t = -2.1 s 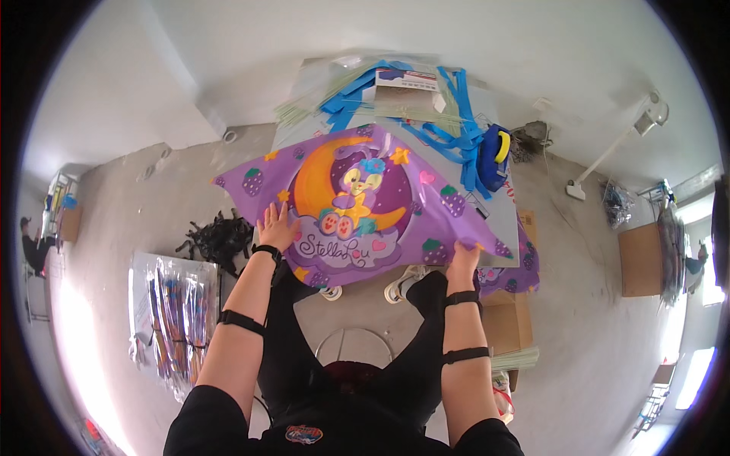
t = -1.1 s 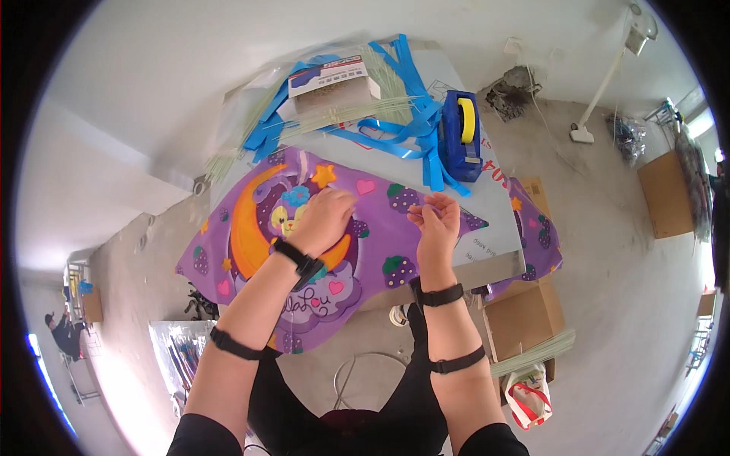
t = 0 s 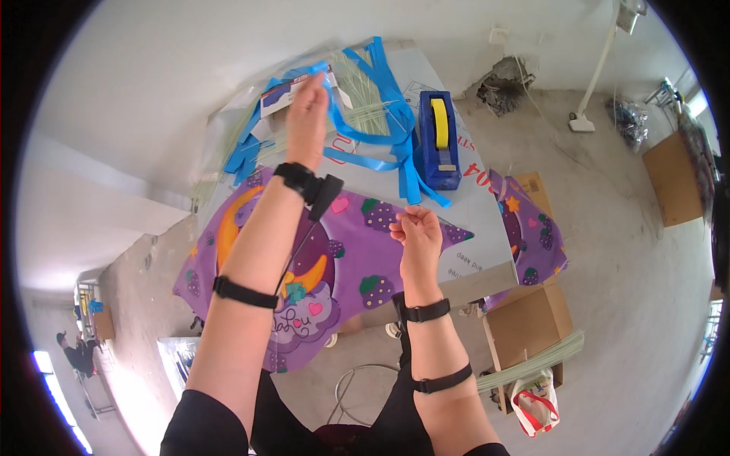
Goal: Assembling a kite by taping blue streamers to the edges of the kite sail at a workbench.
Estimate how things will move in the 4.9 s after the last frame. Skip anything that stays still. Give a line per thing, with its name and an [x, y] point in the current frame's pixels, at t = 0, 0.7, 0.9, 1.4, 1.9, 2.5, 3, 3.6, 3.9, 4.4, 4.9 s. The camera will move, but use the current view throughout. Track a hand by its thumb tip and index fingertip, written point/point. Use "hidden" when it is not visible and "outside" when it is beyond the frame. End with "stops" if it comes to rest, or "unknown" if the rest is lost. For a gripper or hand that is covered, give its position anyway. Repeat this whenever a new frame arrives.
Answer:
blue streamer: [333, 103] [324, 299] [325, 351] [315, 356] [293, 409] [297, 412] [299, 419] [310, 421] [306, 423] [311, 427] [417, 427]
left hand: [368, 195]/[373, 189] [259, 276]/[259, 267] [173, 317]/[171, 291] outside outside outside outside outside outside outside outside
right hand: [422, 210]/[428, 199] [296, 419]/[297, 411] [292, 436]/[292, 430] [255, 455]/[249, 443] outside/[203, 446] outside/[202, 453] outside outside outside outside outside

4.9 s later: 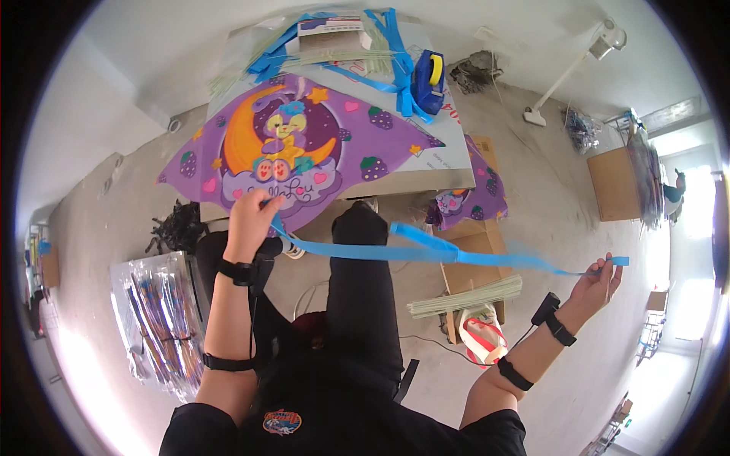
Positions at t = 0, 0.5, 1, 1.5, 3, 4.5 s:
blue streamer: [428, 251] [405, 217] [417, 187] [427, 184] [432, 168] [432, 175]
left hand: [384, 227]/[389, 232] [373, 126]/[376, 127] [340, 162]/[328, 168] [412, 187]/[406, 185] [413, 141]/[411, 141] [424, 195]/[422, 196]
right hand: [416, 223]/[415, 190] [499, 167]/[502, 152] [588, 218]/[594, 216] [450, 168]/[451, 167] [422, 133]/[435, 133] [437, 121]/[439, 124]

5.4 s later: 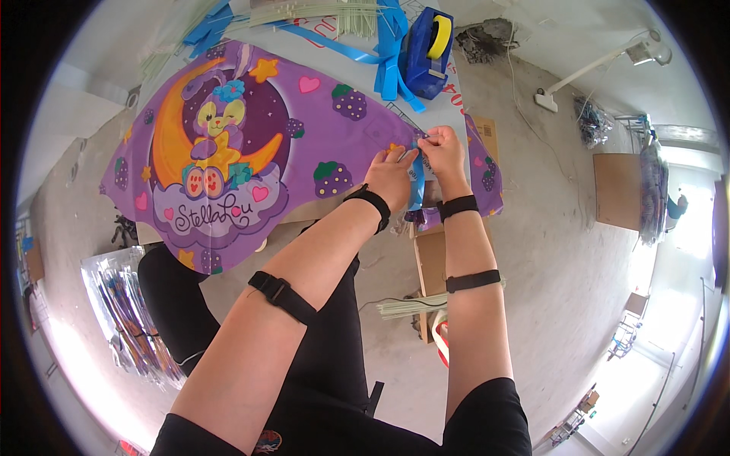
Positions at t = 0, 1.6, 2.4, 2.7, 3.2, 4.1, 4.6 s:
purple cartoon kite sail: [219, 154] [219, 154] [219, 154] [219, 154] [216, 168] [288, 193] [293, 190]
blue streamer: [417, 188] [416, 185] [415, 194] [332, 227] [264, 270] [166, 314] [165, 258]
left hand: [399, 196]/[398, 191] [398, 188]/[396, 185] [402, 187]/[404, 178] [367, 182]/[368, 173] [178, 221]/[183, 210] [152, 326]/[162, 331] [139, 316]/[148, 320]
right hand: [425, 144]/[425, 142] [415, 142]/[429, 136] [417, 134]/[439, 144] [383, 131]/[414, 129] [196, 151]/[221, 138] [290, 219]/[289, 187] [275, 233]/[273, 204]

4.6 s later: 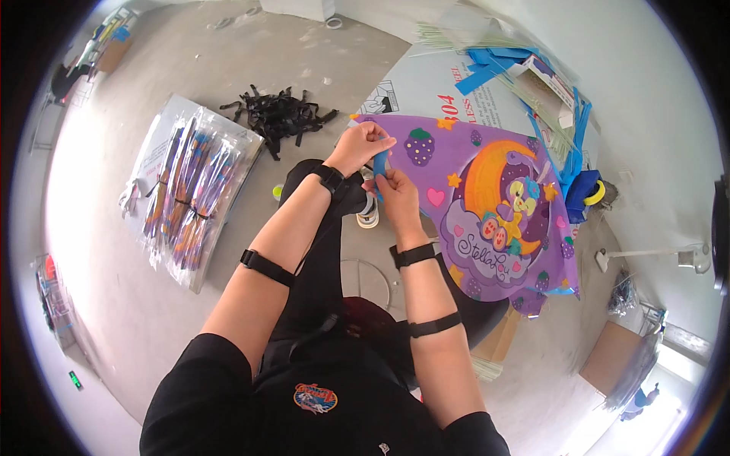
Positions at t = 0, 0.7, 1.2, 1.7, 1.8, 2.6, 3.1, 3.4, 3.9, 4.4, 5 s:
blue streamer: [380, 166] [359, 142] [360, 147] [363, 134] [363, 134] [362, 134] [362, 136] [362, 136] [363, 135] [371, 153] [365, 153]
left hand: [305, 182]/[308, 194] [352, 138]/[345, 137] [367, 139]/[368, 148] [364, 135]/[356, 136] [363, 135]/[354, 134] [360, 141]/[349, 127] [361, 147]/[369, 125] [362, 145]/[369, 122] unknown
right hand: [465, 222]/[475, 204] [450, 205]/[462, 188] [358, 166]/[352, 166] [384, 155]/[384, 144] [386, 151]/[382, 136] [382, 153]/[371, 136] [386, 151]/[374, 135] [389, 149]/[376, 132] [384, 144]/[375, 128] [491, 162]/[486, 145] [533, 164]/[534, 149]

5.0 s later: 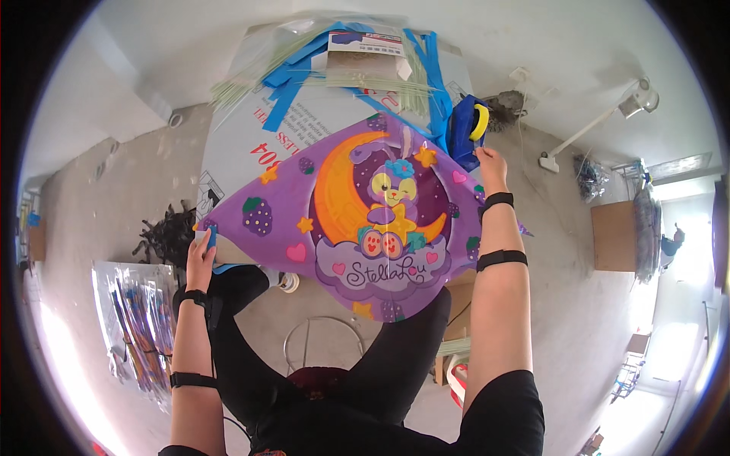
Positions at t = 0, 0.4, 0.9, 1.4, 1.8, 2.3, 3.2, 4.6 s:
blue streamer: [222, 267] [225, 266] [218, 277] [234, 277] [176, 280] [152, 295] [154, 293] [160, 316]
left hand: [366, 158]/[370, 138] [271, 181]/[272, 161] [181, 307]/[173, 289] [185, 392]/[173, 379] [181, 379]/[171, 365] [208, 281]/[202, 264] [229, 263]/[219, 241] [261, 229]/[258, 202]
right hand: [388, 158]/[380, 143] [429, 152]/[427, 146] [410, 147]/[412, 145] [308, 171]/[312, 169] [328, 184]/[331, 185] [342, 205]/[343, 201] [226, 241]/[233, 230] [269, 197]/[273, 201]

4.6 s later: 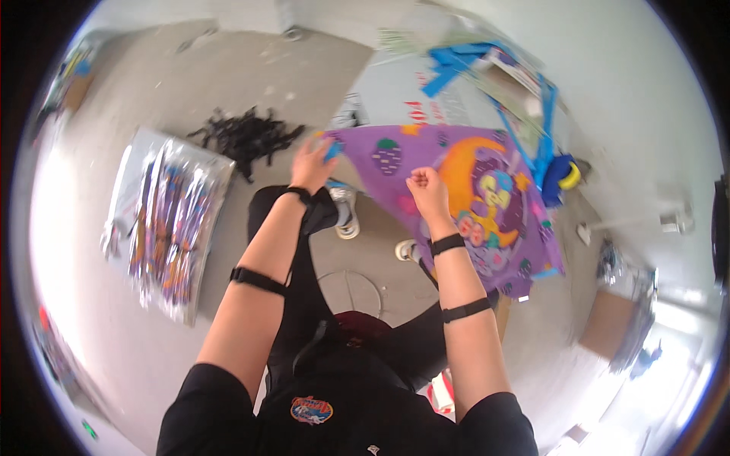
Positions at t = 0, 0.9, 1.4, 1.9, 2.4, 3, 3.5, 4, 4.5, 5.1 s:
purple cartoon kite sail: [470, 207] [436, 161] [433, 147] [441, 131] [436, 143] stops
blue streamer: [334, 180] [369, 173] stops
blue streamer: hidden hidden hidden hidden hidden [451, 46] [456, 49] [438, 48] [434, 47] [444, 34]
left hand: [384, 161]/[391, 138] [407, 181]/[418, 163] [371, 225]/[365, 201] [351, 135]/[344, 111] [396, 39]/[386, 11] [443, 110]/[448, 88] [446, 136]/[447, 131] [437, 78]/[440, 71] [430, 54]/[428, 53] [436, 46]/[426, 44]
right hand: [401, 139]/[402, 144] [433, 192]/[440, 188] [452, 254]/[464, 244] [461, 183]/[482, 171] [498, 97]/[522, 91] [459, 114]/[475, 103] [465, 175]/[480, 167] [461, 189]/[476, 182] [461, 190]/[477, 179] [468, 182]/[480, 174]

